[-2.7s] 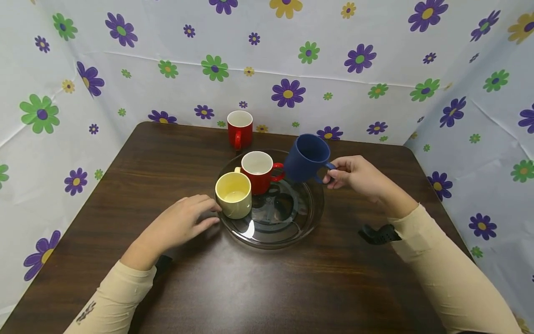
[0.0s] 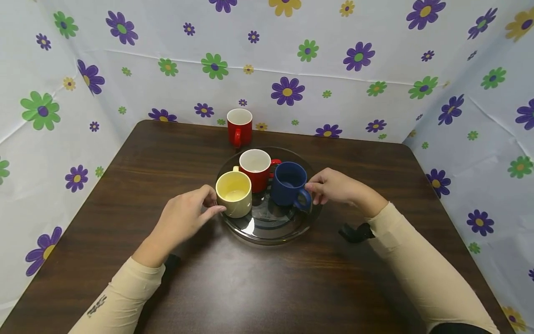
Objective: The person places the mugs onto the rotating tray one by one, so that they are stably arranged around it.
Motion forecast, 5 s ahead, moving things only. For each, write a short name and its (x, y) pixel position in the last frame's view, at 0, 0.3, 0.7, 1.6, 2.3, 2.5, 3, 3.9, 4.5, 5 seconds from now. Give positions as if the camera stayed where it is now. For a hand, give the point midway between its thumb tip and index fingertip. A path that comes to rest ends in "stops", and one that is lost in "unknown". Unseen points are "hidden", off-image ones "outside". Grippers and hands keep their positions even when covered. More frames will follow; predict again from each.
right hand: (306, 191) (303, 164) (276, 160) (278, 156) (222, 195) (221, 194) (228, 190) (290, 157) (307, 205) (305, 202)

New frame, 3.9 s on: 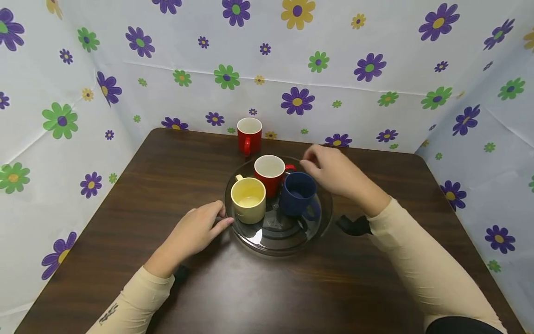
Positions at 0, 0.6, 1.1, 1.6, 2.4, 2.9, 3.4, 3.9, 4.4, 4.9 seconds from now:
red mug with white inside: (249, 135) (249, 135) (249, 135) (249, 135) (249, 135) (249, 135) (245, 136) (253, 137) (270, 142) (273, 142)
right hand: (300, 166) (317, 215) (314, 212) (311, 210) (300, 148) (257, 137) (241, 141) (263, 146) (287, 148) (289, 150)

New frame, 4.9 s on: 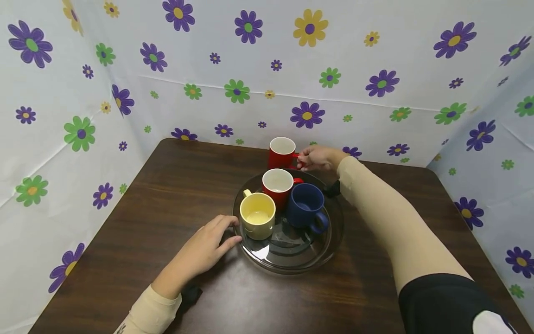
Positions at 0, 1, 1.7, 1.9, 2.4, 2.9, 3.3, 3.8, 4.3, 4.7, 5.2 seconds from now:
red mug with white inside: (282, 153) (308, 145) (327, 141) (328, 142) (330, 145) (334, 150) (331, 164) (328, 191) (320, 210) (320, 214) (313, 219)
left hand: (239, 233) (238, 236) (238, 233) (238, 235) (239, 241) (239, 241) (239, 242) (242, 246) (245, 252) (230, 228) (232, 216)
right hand: (298, 162) (325, 154) (347, 153) (349, 155) (354, 158) (361, 166) (362, 183) (358, 214) (345, 236) (341, 241) (329, 242)

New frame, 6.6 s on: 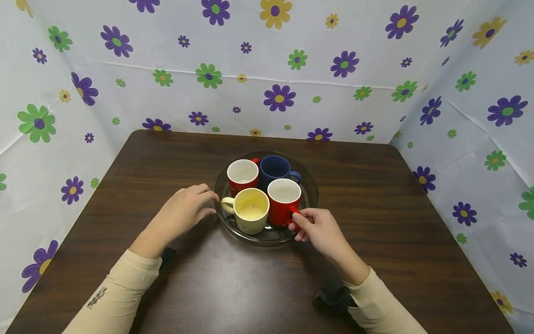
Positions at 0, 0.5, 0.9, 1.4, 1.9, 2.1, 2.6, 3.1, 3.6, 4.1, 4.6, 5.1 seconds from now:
right hand: (291, 221) (288, 226) (284, 226) (292, 222) (296, 217) (278, 227) (264, 225) (260, 224) (262, 220) (263, 220) (264, 218) (311, 196)

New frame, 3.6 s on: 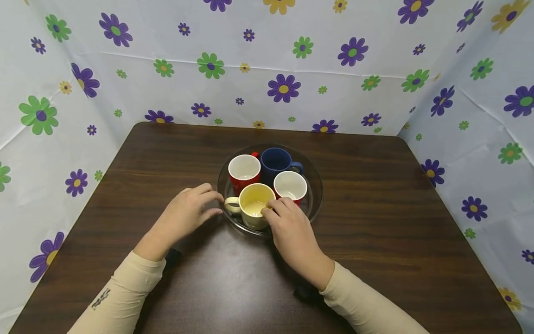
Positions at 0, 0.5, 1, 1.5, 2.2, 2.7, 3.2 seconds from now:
right hand: (265, 216) (266, 215) (267, 213) (316, 191) (305, 198) (305, 194) (316, 197)

